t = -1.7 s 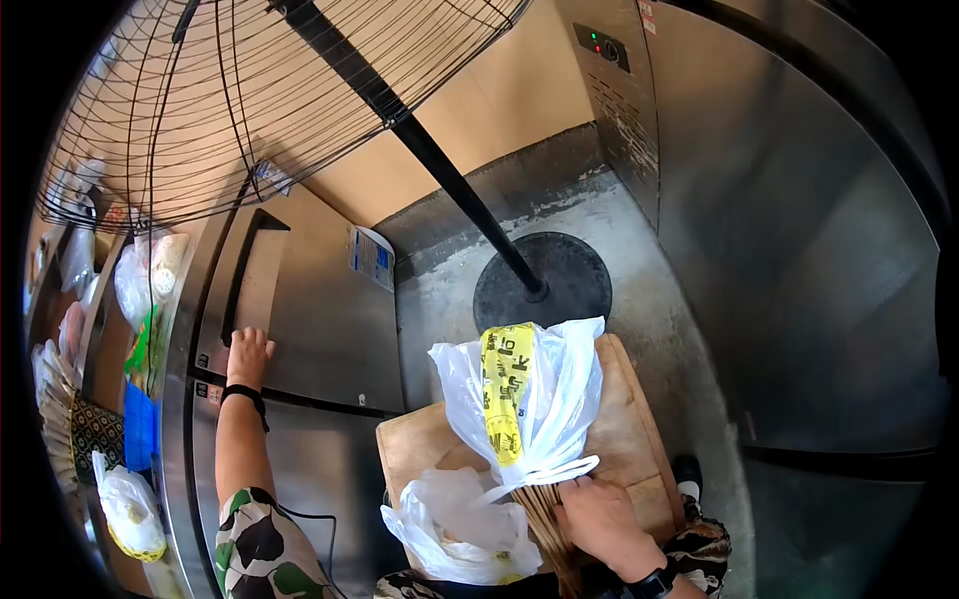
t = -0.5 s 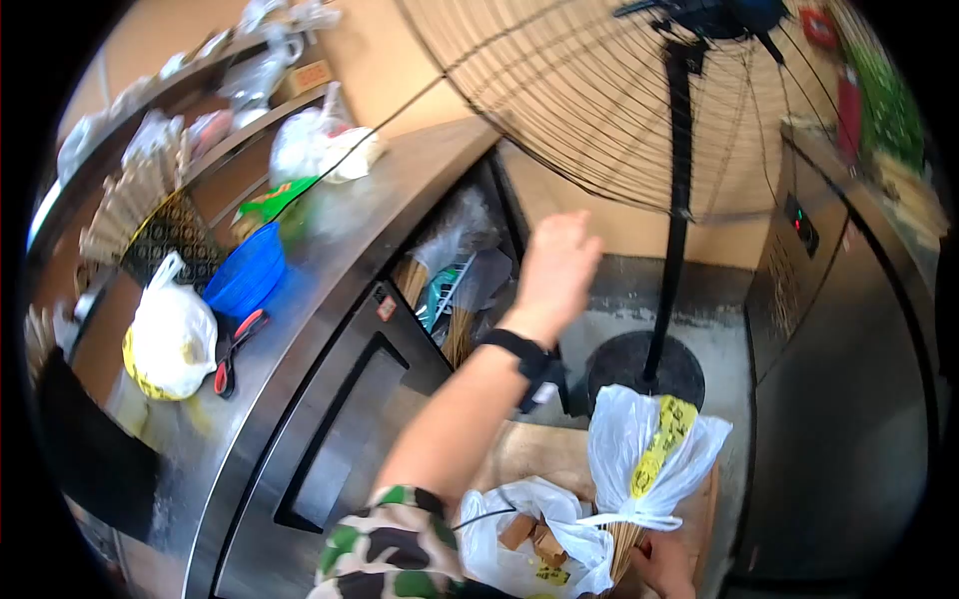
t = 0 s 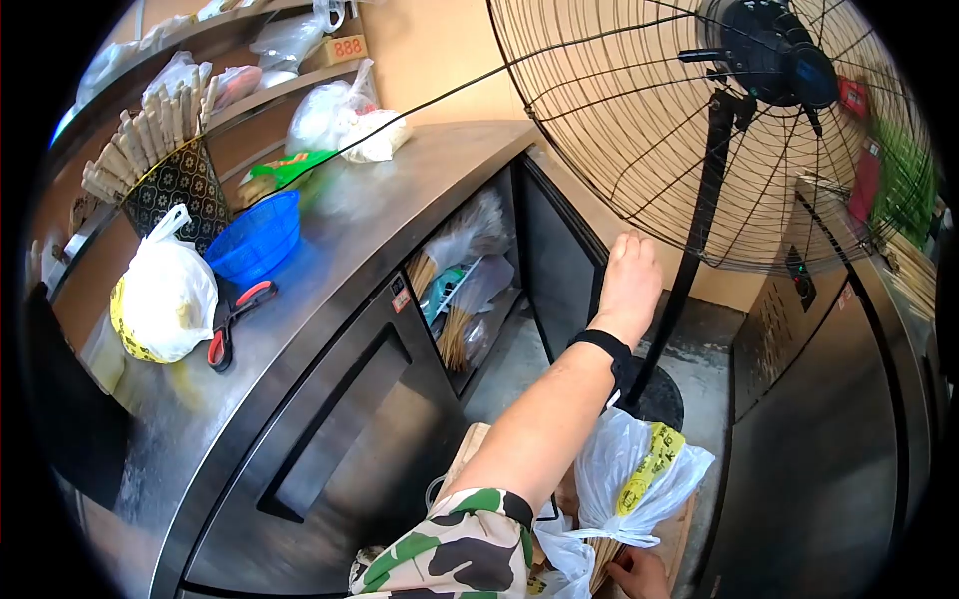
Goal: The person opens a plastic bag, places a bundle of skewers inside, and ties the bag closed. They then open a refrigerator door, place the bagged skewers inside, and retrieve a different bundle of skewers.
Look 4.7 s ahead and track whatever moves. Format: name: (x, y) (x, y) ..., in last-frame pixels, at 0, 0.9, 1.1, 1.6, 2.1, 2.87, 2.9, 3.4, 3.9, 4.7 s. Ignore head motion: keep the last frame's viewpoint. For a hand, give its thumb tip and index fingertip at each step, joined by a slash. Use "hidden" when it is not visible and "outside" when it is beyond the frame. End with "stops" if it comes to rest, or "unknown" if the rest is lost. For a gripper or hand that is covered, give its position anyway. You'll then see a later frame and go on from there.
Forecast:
skewer bundle wrapped in a white plastic bag: (629, 491) (633, 490) (632, 492) (632, 501) (635, 510) (640, 520) (644, 522) outside outside outside
steel refrigerator door with recessed handle: (563, 270) (560, 267) (557, 290) (530, 306) (499, 286) stops
plain steel refrigerator door: (817, 457) (817, 457) (817, 457) (817, 457) (817, 457) (817, 457) (817, 457) (817, 457) (801, 460) (775, 464)
left hand: (648, 277)/(648, 265) (641, 281)/(643, 271) (631, 292)/(637, 274) (560, 316)/(573, 295) (488, 529)/(504, 511) outside outside unknown
right hand: (608, 565)/(621, 562) (609, 569)/(622, 565) (609, 571)/(621, 564) (608, 582)/(619, 574) (607, 589)/(618, 581) (592, 590)/(583, 584) (593, 592)/(587, 585) outside unknown

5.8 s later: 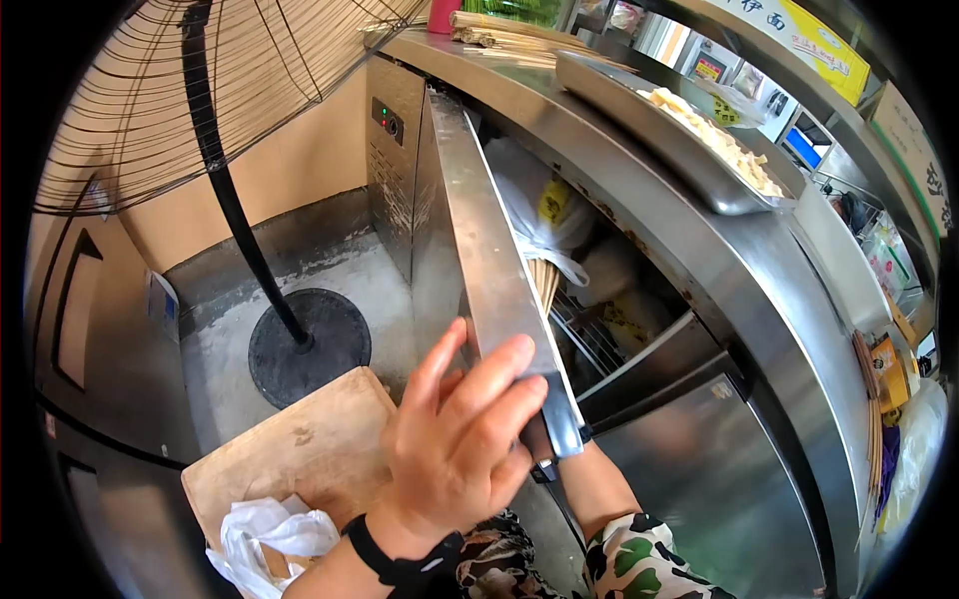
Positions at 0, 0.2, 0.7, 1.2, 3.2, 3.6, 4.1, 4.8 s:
skewer bundle wrapped in a white plastic bag: (539, 232) (527, 223) (545, 253) (532, 202) hidden (492, 223) hidden hidden
plain steel refrigerator door: (479, 285) (484, 288) (479, 285) (475, 278) hidden (450, 270) (487, 287) (525, 335)
left hand: (500, 423)/(527, 386) (515, 413)/(527, 382) (529, 407)/(540, 376) (522, 412)/(536, 380) unknown
right hand: (504, 347)/(522, 328) (493, 349)/(506, 326) (525, 369)/(545, 343) (500, 287)/(518, 264) unknown

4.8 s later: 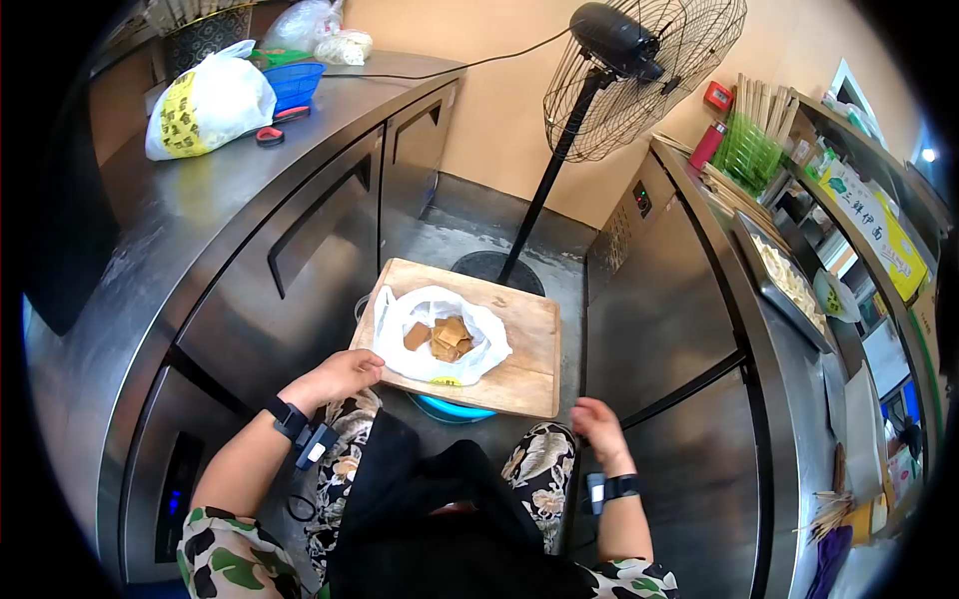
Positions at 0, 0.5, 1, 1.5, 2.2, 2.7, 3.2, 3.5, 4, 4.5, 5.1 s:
small bunch of loose brown skewers: (829, 514) (829, 514) (829, 514) (829, 514) (829, 514) (826, 516) (820, 504) (826, 519) (818, 533) (852, 523) (835, 530)
left hand: (375, 376)/(381, 367) (400, 343)/(389, 326) (428, 343)/(430, 333) (397, 339)/(399, 327) (397, 336)/(405, 329) (389, 336)/(397, 329) (396, 339)/(404, 332) (399, 340)/(406, 335) (404, 340)/(407, 338) (402, 344)/(403, 339) (409, 337)/(412, 334)
right hand: (575, 414)/(576, 403) (536, 425)/(540, 422) (533, 424)/(537, 428) (517, 426)/(522, 424) (775, 519)/(790, 500) (831, 503)/(844, 497) (823, 489)/(823, 490) (815, 511)/(819, 519) (793, 561)/(804, 538) (826, 530)/(833, 531) (813, 532)/(816, 537)

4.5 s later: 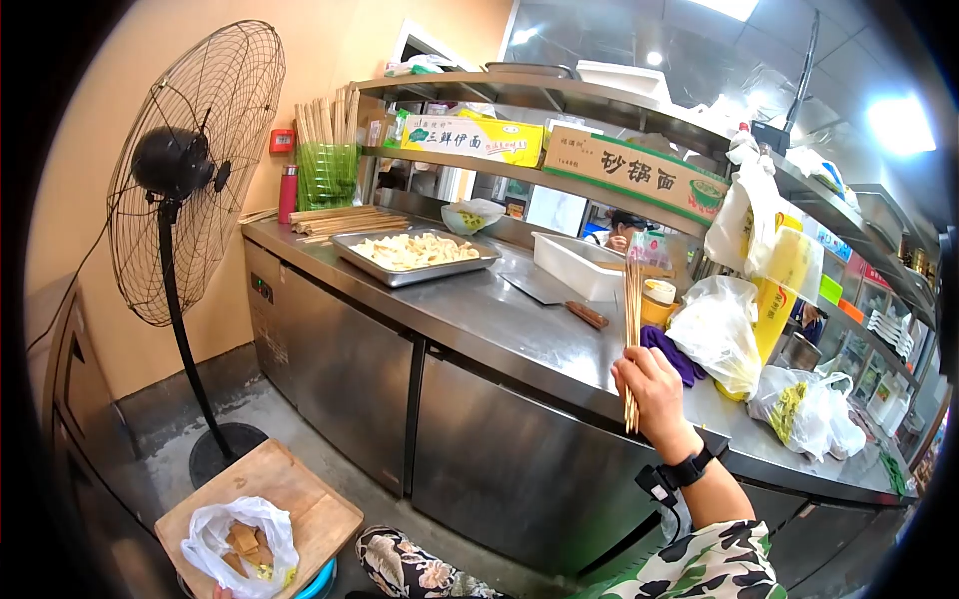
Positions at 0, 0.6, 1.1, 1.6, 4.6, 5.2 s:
small bunch of loose brown skewers: (632, 347) (626, 356) (614, 330) (618, 336) stops
bundle of long pale bamboo skewers: (348, 222) (348, 222) (348, 222) (348, 222) hidden (317, 550)
right hand: (617, 373)/(623, 368) (613, 374)/(620, 372) (607, 355)/(601, 346) (464, 494)/(451, 486) unknown

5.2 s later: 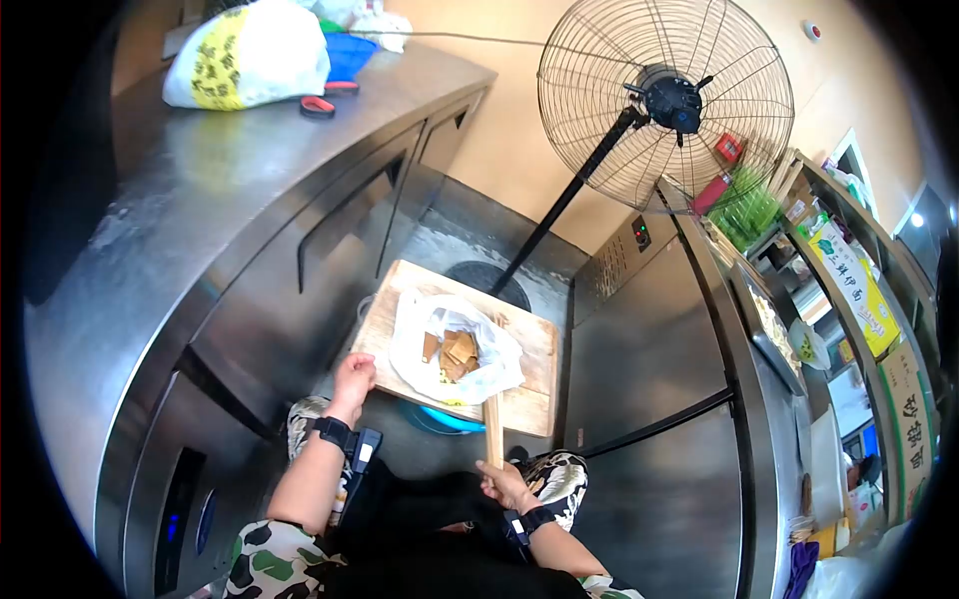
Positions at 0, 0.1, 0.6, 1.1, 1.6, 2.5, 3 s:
bundle of long pale bamboo skewers: (494, 412) (500, 399) (625, 358) (509, 411) stops
left hand: (374, 363)/(375, 357) (369, 368)/(370, 360) (383, 383)/(396, 371) (438, 380)/(445, 371) (413, 388)/(421, 373) (440, 393)/(447, 381) (475, 380)/(478, 375)
right hand: (479, 462)/(485, 468) (485, 456)/(492, 463) (531, 428)/(533, 436) (485, 489)/(481, 489) (452, 498)/(452, 493) (433, 493)/(432, 491) (470, 502)/(461, 505)

